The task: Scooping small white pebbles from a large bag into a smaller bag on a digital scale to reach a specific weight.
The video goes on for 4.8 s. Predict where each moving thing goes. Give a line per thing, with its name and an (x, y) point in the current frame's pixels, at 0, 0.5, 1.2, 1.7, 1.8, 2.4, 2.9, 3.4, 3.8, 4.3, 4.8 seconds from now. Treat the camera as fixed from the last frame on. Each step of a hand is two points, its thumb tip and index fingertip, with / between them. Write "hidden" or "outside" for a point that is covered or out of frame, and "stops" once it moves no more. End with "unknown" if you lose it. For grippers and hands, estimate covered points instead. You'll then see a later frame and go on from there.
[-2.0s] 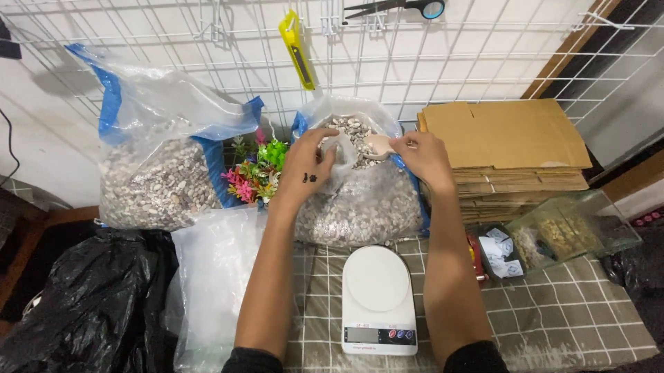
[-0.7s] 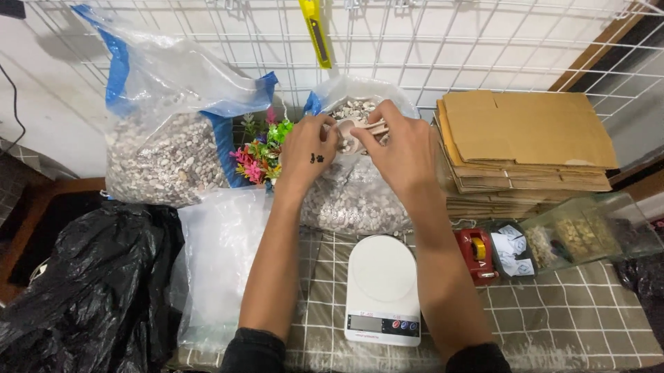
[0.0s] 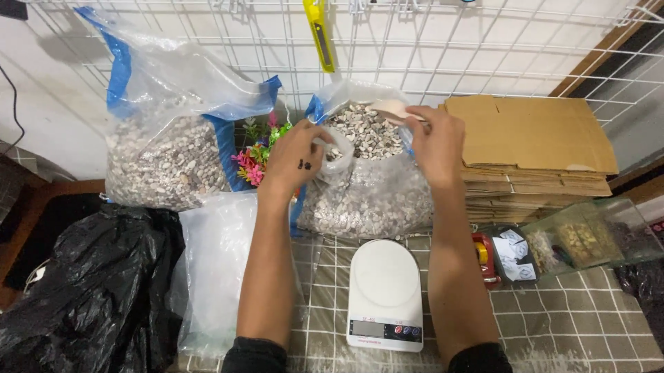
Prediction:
pale pink plastic scoop: (394, 110) (380, 128) (395, 142) (389, 133) (400, 126) (359, 133) (402, 141) (368, 136) (384, 135) (371, 132) (348, 136)
left hand: (319, 145)/(331, 145) (322, 146)/(332, 140) (329, 142)/(337, 136) (329, 138)/(342, 132) (333, 137)/(345, 128) (331, 133)/(334, 121) (322, 145)/(329, 125) (323, 145)/(334, 142) (327, 141)/(341, 132) (328, 135)/(342, 123) (324, 133)/(333, 124)
right hand: (408, 117)/(406, 110) (404, 137)/(390, 132) (410, 142)/(408, 145) (410, 127)/(408, 135) (423, 121)/(418, 128) (376, 131)/(374, 128) (419, 137)/(418, 138) (376, 143)/(381, 141) (396, 136)/(401, 137) (382, 137)/(385, 134) (362, 141)/(357, 140)

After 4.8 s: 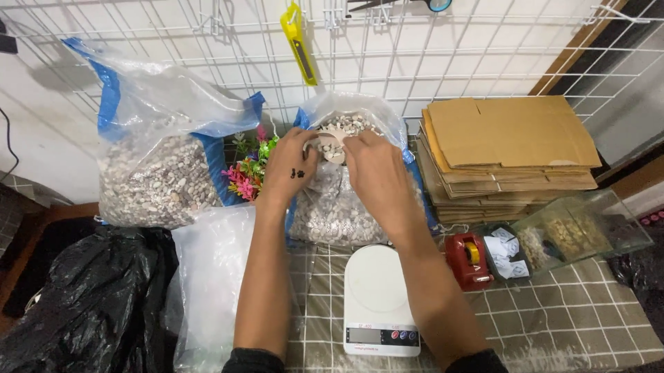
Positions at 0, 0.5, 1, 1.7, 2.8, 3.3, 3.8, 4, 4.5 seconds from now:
pale pink plastic scoop: (333, 146) (331, 130) (337, 132) (335, 139) (388, 130) (355, 144) (373, 123) (370, 117) (341, 137)
left hand: (310, 145)/(319, 135) (307, 155)/(312, 137) (298, 165)/(313, 169) (292, 171)/(305, 171) (314, 147)/(330, 139) (314, 145)/(310, 129) (311, 135)/(315, 141) stops
right hand: (347, 150)/(342, 150) (351, 149)/(339, 146) (356, 146)/(340, 143) (363, 148)/(343, 148) (408, 131)/(397, 127) (370, 150)/(364, 149) (403, 121)/(398, 122) (405, 114)/(399, 117) (355, 133)/(358, 134)

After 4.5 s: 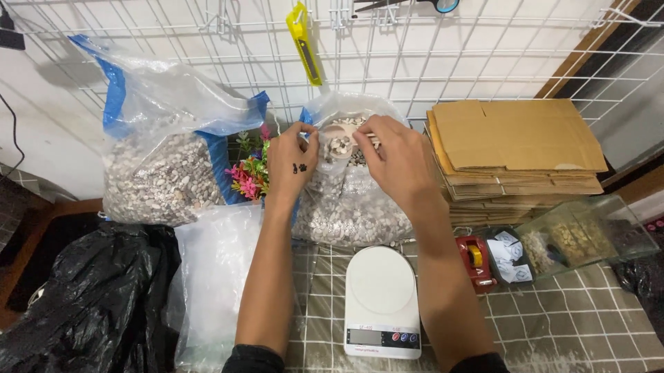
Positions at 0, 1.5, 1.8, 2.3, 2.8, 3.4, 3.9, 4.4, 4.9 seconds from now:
pale pink plastic scoop: (343, 138) (383, 144) (383, 141) (357, 143) (349, 146) (345, 139) (346, 135) (394, 133) (460, 134)
small clear bag of pebbles: (331, 170) (329, 165) (330, 165) (329, 176) (330, 177) (329, 175) (329, 174) (348, 191) (332, 214)
left hand: (313, 134)/(318, 136) (313, 136)/(318, 143) (312, 134)/(317, 142) (315, 132)/(320, 139) (314, 131)/(321, 138) (313, 131)/(319, 139) (313, 132)/(320, 139) (341, 153)/(347, 162) (370, 140)/(367, 141)
right hand: (358, 134)/(361, 135) (383, 151)/(391, 161) (390, 144)/(394, 158) (370, 143)/(382, 157) (361, 147)/(373, 151) (351, 151)/(364, 150) (356, 150)/(364, 151) (363, 174)/(377, 168) (413, 181)/(423, 174)

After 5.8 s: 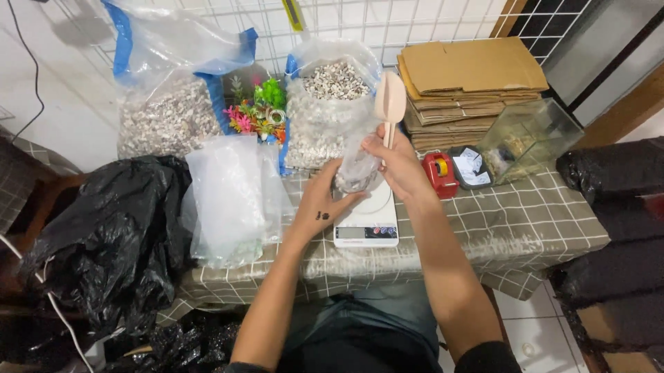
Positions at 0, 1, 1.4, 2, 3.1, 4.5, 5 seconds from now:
pale pink plastic scoop: (390, 104) (465, 98) (466, 98) (442, 98) (379, 100) (426, 163) (415, 171)
small clear bag of pebbles: (359, 166) (408, 145) (409, 146) (392, 151) (363, 176) (368, 185) (372, 188)
left hand: (368, 193)/(356, 160) (381, 222)/(371, 186) (380, 223)/(369, 185) (363, 196)/(364, 183) (326, 153)/(337, 144) (348, 161)/(355, 157) (388, 155)/(378, 160)
right hand: (361, 140)/(375, 133) (426, 122)/(442, 123) (425, 121)/(442, 122) (406, 125)/(423, 126) (373, 144)/(383, 139) (441, 167)/(444, 166) (427, 175)/(430, 173)

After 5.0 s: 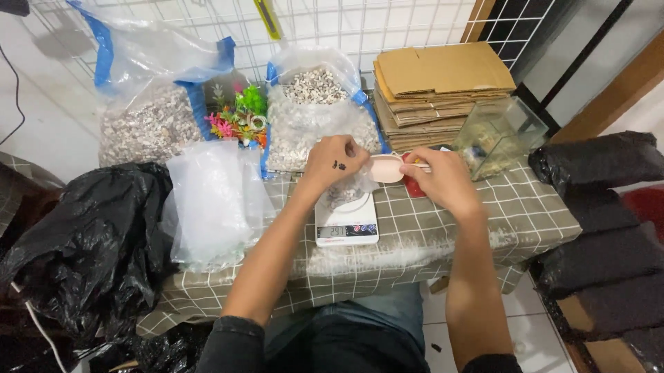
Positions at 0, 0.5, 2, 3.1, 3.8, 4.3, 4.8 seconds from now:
pale pink plastic scoop: (390, 168) (383, 168) (374, 163) (347, 88) (381, 136) (371, 159) (370, 158)
small clear bag of pebbles: (350, 186) (348, 182) (339, 179) (337, 180) (335, 182) (337, 180) (338, 173)
left hand: (364, 154)/(355, 159) (361, 142)/(361, 139) (330, 191)/(336, 158) (290, 158)/(295, 144) (316, 158)/(321, 152) (357, 138)/(358, 142) (354, 139)/(356, 144)
right hand: (401, 172)/(404, 169) (389, 168)/(392, 170) (384, 162)/(385, 165) (358, 92)/(359, 88) (401, 133)/(401, 133) (388, 155)/(387, 160) (387, 150)/(383, 156)

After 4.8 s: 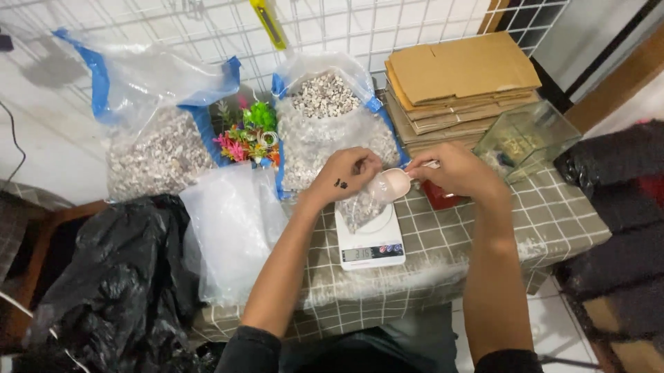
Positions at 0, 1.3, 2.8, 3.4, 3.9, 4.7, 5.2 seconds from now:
pale pink plastic scoop: (395, 182) (383, 184) (374, 95) (413, 176) (395, 186) (400, 178) (406, 168)
left hand: (378, 164)/(379, 167) (339, 178)/(354, 164) (310, 171)/(322, 163) (344, 192)/(350, 185) (369, 218)/(360, 182) (363, 194)/(364, 169) (353, 196)/(350, 192)
right hand: (413, 175)/(408, 179) (400, 181)/(397, 180) (391, 98)/(390, 95) (436, 173)/(432, 168) (409, 174)/(405, 177) (418, 173)/(415, 173) (430, 161)/(423, 163)

